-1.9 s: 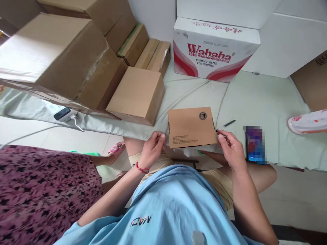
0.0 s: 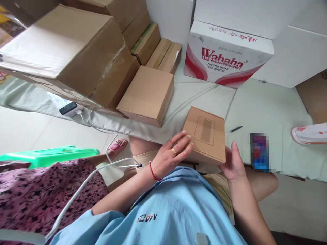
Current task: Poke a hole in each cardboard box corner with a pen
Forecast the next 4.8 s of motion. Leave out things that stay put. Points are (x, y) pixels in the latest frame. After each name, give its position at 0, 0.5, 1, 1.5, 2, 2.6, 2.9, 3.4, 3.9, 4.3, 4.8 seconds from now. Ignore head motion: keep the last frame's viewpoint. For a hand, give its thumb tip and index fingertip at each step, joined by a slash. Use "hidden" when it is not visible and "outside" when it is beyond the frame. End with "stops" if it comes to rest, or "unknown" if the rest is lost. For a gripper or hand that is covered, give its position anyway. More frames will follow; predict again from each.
flat printed cardboard box: (203, 135) (207, 121) (151, 85) (135, 89) stops
black and grey pen: (235, 130) (235, 130) (235, 130) (235, 130) (235, 130) (235, 130) (235, 130) (238, 130) (241, 132) stops
left hand: (181, 151)/(197, 146) (172, 144)/(166, 133) (172, 147)/(176, 146) (174, 143)/(177, 141) (162, 135)/(164, 134) (173, 133)/(173, 123) (167, 138)/(168, 137) (149, 131)/(152, 133) (140, 112)/(162, 125) (135, 108)/(152, 125) (157, 114)/(156, 125)
right hand: (234, 139)/(214, 143) (224, 136)/(213, 131) (177, 92)/(173, 101) (164, 119)/(164, 102) (200, 119)/(198, 120) (235, 132)/(239, 137) (230, 130)/(233, 135) (235, 136)/(235, 136) (236, 137)/(237, 137) stops

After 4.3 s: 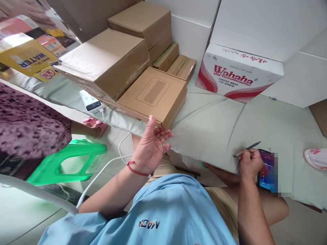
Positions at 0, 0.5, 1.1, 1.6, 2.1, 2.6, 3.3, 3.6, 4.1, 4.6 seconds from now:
flat printed cardboard box: (153, 96) (153, 96) (187, 103) (214, 140) (207, 137) (209, 132) (217, 140) (215, 136) (229, 150) (226, 157)
black and grey pen: (249, 148) (252, 149) (252, 148) (256, 148) (284, 153) (309, 174) (325, 189) outside (322, 188) (308, 187)
left hand: (152, 111)/(163, 128) (169, 118)/(167, 129) (176, 135)/(176, 139) (194, 157)/(188, 157) (191, 148)/(182, 152) (190, 153)/(184, 140) (185, 140)/(190, 152) (186, 140)/(191, 153) (199, 162)/(196, 147) (194, 158)/(195, 135)
right hand: (244, 151)/(245, 152) (243, 150)/(244, 152) (243, 150)/(244, 152) (245, 149)/(253, 144) (271, 161)/(268, 150) (294, 168)/(285, 163) (298, 169)/(274, 159) (290, 168)/(273, 165) (274, 161)/(262, 156) (273, 160)/(263, 154)

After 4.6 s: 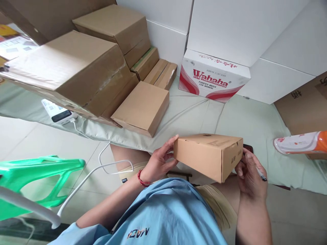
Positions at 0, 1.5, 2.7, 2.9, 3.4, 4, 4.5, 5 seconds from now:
flat printed cardboard box: (209, 156) (200, 148) (194, 141) stops
black and grey pen: (261, 174) (245, 171) (223, 133) (223, 132) (221, 131) stops
left hand: (180, 161)/(180, 138) (179, 167)/(173, 141) (201, 149)/(202, 139) stops
right hand: (248, 152)/(241, 148) (226, 163)/(229, 157) (209, 128)/(210, 127) (212, 129)/(211, 130) (209, 128)/(209, 130) (208, 128)/(207, 130) (207, 129)/(206, 131) (207, 130)/(206, 133)

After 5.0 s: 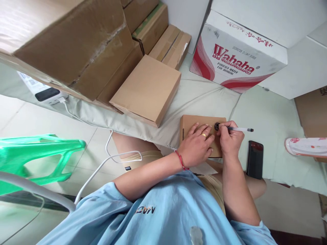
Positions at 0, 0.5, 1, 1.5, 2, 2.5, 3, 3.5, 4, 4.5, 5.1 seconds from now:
black and grey pen: (237, 129) (238, 129) (242, 131) (242, 130) (242, 130) (239, 131) (236, 130) (240, 130) (255, 139) (237, 154) (237, 154)
left hand: (213, 148)/(213, 136) (212, 147)/(213, 136) (212, 147)/(213, 137) (212, 148)/(213, 137) (212, 147)/(213, 137) (212, 148)/(213, 136) (212, 148)/(213, 136) (212, 147)/(213, 137) (211, 148)/(212, 138) (211, 148)/(212, 138) (194, 145)/(186, 155)
right hand: (222, 126)/(220, 129) (224, 128)/(222, 133) (228, 125)/(227, 127) (228, 125)/(226, 127) (228, 128)/(227, 130) (224, 126)/(222, 128) (222, 123)/(221, 126) (226, 124)/(224, 126) (242, 128)/(243, 129) (239, 153)/(241, 157) (243, 160)/(258, 163)

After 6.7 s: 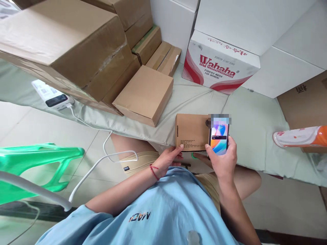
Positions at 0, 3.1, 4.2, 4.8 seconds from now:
plain taped cardboard box: (144, 95) (144, 95) (181, 122) (177, 122)
right hand: (208, 144)/(227, 136) (187, 83)/(189, 86) (204, 117)/(200, 117) (215, 127)/(206, 122)

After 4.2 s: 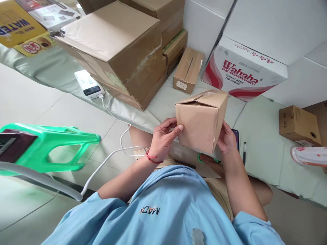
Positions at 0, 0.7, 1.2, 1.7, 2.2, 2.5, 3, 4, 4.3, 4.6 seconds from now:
plain taped cardboard box: (201, 122) (196, 121) (200, 133) (207, 136) (224, 130) (219, 132) (211, 120) (199, 133) (207, 133) (208, 140)
left hand: (185, 126)/(183, 121) (171, 107)/(171, 104) unknown
right hand: (222, 121)/(217, 121) (235, 132)/(224, 126) (234, 143)/(226, 133) (245, 131)/(240, 139) (266, 132)/(253, 139) (270, 131)/(246, 129) (241, 138)/(240, 128) (239, 144)/(240, 142) (254, 143)/(243, 138) (236, 143)/(230, 137)

